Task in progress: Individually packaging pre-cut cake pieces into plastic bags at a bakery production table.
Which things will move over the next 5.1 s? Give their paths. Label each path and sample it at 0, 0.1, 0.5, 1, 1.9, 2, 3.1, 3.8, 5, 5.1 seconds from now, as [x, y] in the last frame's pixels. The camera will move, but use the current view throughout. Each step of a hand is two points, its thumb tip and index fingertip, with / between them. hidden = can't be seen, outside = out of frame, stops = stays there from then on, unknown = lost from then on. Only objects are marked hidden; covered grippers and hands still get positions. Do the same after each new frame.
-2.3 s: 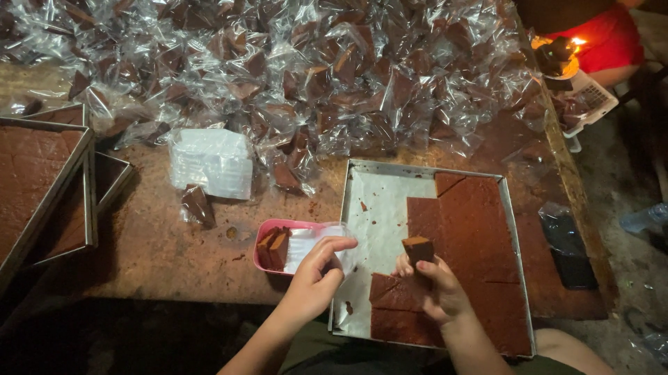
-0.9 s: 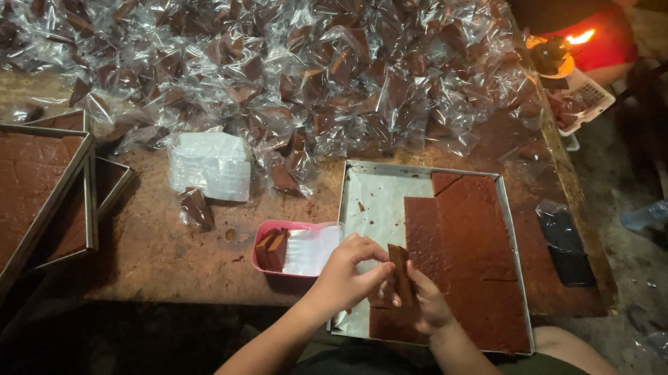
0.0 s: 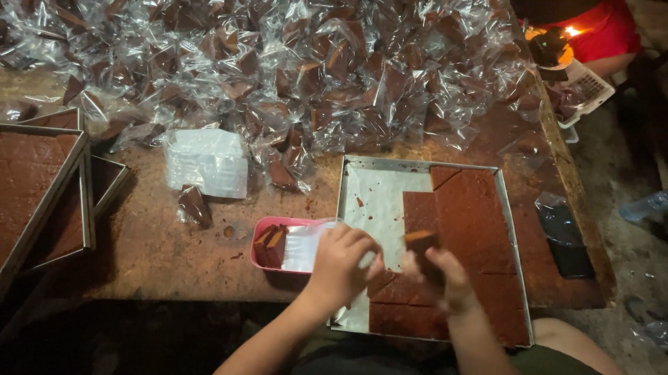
brown cake piece: [423, 253] [422, 239] [424, 259] [433, 262] hidden hidden hidden hidden hidden hidden
brown cake piece: [379, 281] [379, 281] [379, 281] [380, 282] [394, 283] [235, 67] hidden hidden hidden hidden
clear plastic bag: [350, 297] [345, 288] [342, 275] [321, 248] [397, 286] [228, 56] hidden hidden hidden hidden
clear plastic bag: hidden hidden hidden hidden hidden hidden hidden hidden [349, 256] [343, 242]
left hand: [382, 253]/[376, 254] [370, 244]/[365, 246] [329, 249]/[353, 236] [315, 252]/[320, 222] [344, 265]/[343, 253] [329, 260]/[323, 259] [316, 267]/[321, 261] [338, 257]/[349, 252] [352, 261]/[356, 234] [348, 258]/[343, 246]
right hand: [425, 253]/[415, 263] [422, 245]/[418, 245] [389, 280]/[389, 272] [378, 293]/[378, 284] [419, 282]/[393, 274] [427, 260]/[412, 239] [420, 269]/[391, 243] [399, 254]/[397, 244] [380, 282]/[380, 273] [366, 289]/[371, 275]

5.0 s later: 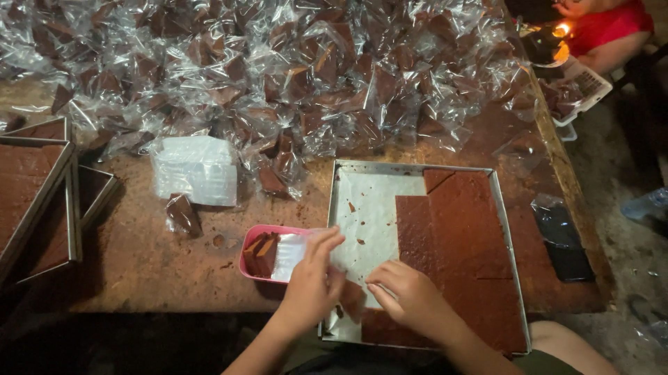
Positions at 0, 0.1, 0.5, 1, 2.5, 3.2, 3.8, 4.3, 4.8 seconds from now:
brown cake piece: [353, 298] [352, 295] [354, 277] [375, 244] hidden hidden hidden hidden hidden
clear plastic bag: [336, 266] [329, 251] [325, 255] [379, 258] hidden hidden hidden hidden hidden
brown cake piece: hidden hidden hidden hidden [397, 332] [350, 268] hidden hidden hidden
brown cake piece: hidden hidden hidden hidden hidden hidden hidden [440, 303] [373, 268]
clear plastic bag: hidden hidden hidden hidden hidden hidden [318, 250] [319, 252] [365, 274]
left hand: [339, 271]/[343, 243] [335, 268]/[329, 255] [325, 276]/[334, 246] [385, 326]/[399, 297] [317, 273]/[313, 262] [343, 278]/[357, 247] [319, 274]/[314, 274] [320, 265]/[325, 260] [356, 279]/[371, 249]
right hand: [368, 292]/[368, 283] [356, 298]/[362, 283] [354, 293]/[357, 273] [392, 260]/[383, 249] [431, 258]/[419, 231] [378, 289]/[358, 267] [409, 317]/[399, 300] [449, 310]/[445, 305] [392, 285]/[387, 269]

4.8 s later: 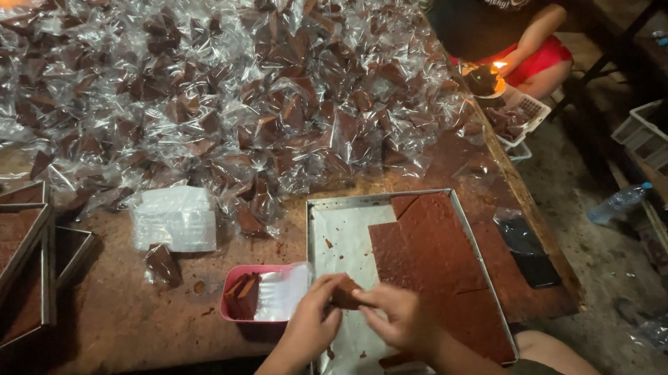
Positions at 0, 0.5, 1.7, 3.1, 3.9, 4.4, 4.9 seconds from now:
brown cake piece: [347, 294] [329, 164] hidden hidden hidden hidden hidden
clear plastic bag: [339, 300] [329, 171] hidden hidden hidden hidden hidden
brown cake piece: [397, 360] [397, 360] [346, 307] hidden hidden hidden hidden
brown cake piece: hidden hidden hidden [374, 285] [347, 264] hidden hidden
brown cake piece: hidden hidden hidden [378, 314] [378, 314] [387, 309] [366, 321]
left hand: [332, 307]/[344, 276] [305, 310]/[313, 294] [334, 308]/[336, 278] [307, 300]/[316, 286] [310, 309]/[308, 291] [288, 308]/[298, 293] [324, 293]/[331, 285]
right hand: [365, 307]/[358, 292] [436, 311]/[429, 274] [370, 328]/[361, 312] [381, 282]/[382, 262] [382, 287]/[360, 265] [401, 317]/[378, 306] [374, 317]/[357, 310]

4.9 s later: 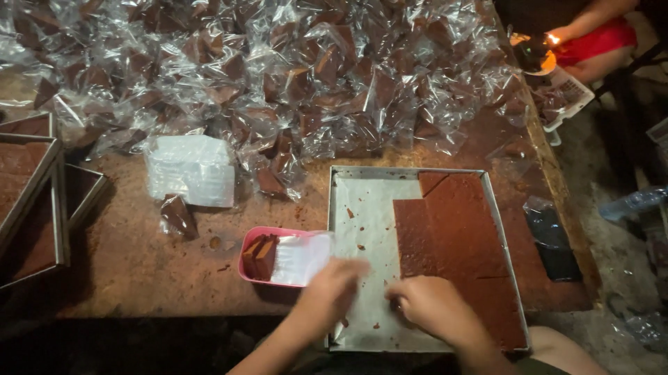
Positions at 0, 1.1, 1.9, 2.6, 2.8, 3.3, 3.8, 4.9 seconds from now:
brown cake piece: hidden hidden [390, 316] [355, 252] [362, 231] hidden hidden hidden
clear plastic bag: hidden hidden [313, 259] [358, 263] [370, 251] hidden hidden hidden
brown cake piece: hidden [411, 242] [411, 242] [411, 242] [411, 243] [410, 246] [359, 269] hidden
clear plastic bag: hidden hidden hidden hidden [312, 251] [316, 259] [336, 246] hidden
brown cake piece: hidden hidden hidden hidden hidden hidden [398, 280] [336, 250]
left hand: [356, 267]/[360, 259] [344, 278]/[356, 245] [310, 270]/[318, 261] [360, 308]/[384, 284] [334, 280]/[332, 265] [307, 275]/[311, 268] [354, 280]/[362, 245] [364, 286]/[377, 261]
right hand: [402, 295]/[382, 286] [378, 291]/[363, 268] [385, 324]/[385, 303] [375, 280]/[373, 255] [389, 263]/[375, 238] [409, 251]/[415, 246] [376, 292]/[358, 266] [369, 280]/[362, 269]

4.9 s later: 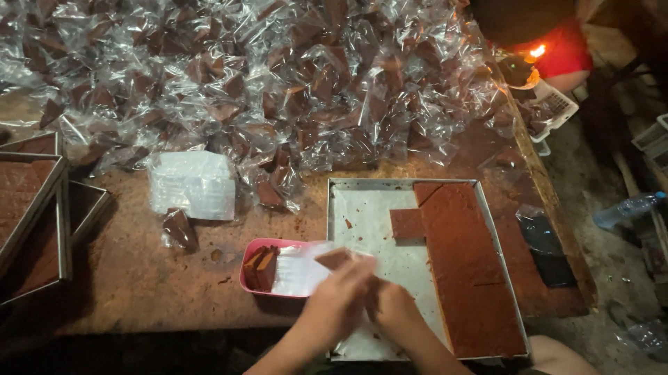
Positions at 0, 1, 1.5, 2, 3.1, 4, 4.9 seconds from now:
brown cake piece: [403, 228] [378, 264] [387, 256] hidden hidden hidden hidden
brown cake piece: [412, 219] [412, 219] [412, 219] [415, 253] outside hidden hidden
clear plastic bag: hidden hidden [319, 257] [319, 266] outside hidden hidden
left hand: [364, 293]/[376, 268] [327, 285]/[338, 266] [337, 288]/[340, 269] [324, 287]/[329, 281] [351, 332]/[365, 311] [356, 332]/[361, 326] [348, 320]/[353, 313]
right hand: [369, 289]/[362, 278] [394, 282]/[388, 262] [407, 271]/[387, 251] [404, 246]/[409, 244] [497, 266]/[506, 233] [482, 302]/[504, 297] [413, 271]/[420, 227]

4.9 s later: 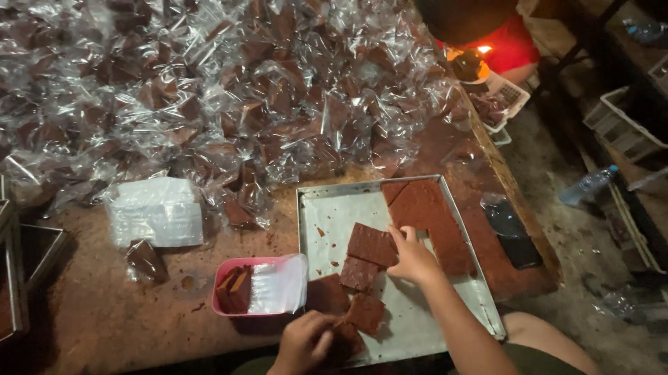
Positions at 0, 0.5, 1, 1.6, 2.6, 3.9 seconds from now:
brown cake piece: hidden [402, 251] [379, 243] [321, 289] hidden hidden
clear plastic bag: hidden [289, 275] [275, 283] [308, 286] hidden hidden
brown cake piece: [373, 245] [367, 240] [367, 240] [367, 240] [367, 240] [341, 219]
clear plastic bag: hidden hidden hidden hidden [288, 281] [346, 232]
left hand: [327, 327]/[331, 319] [295, 296]/[290, 296] [279, 290]/[279, 277] [311, 304]/[320, 265] [281, 284]/[278, 286] [296, 303]/[291, 297]
right hand: [387, 269]/[388, 224] [409, 256]/[395, 243] [373, 250]/[382, 237] [351, 306]/[321, 285] [354, 277]/[353, 268] [377, 250]/[366, 242]

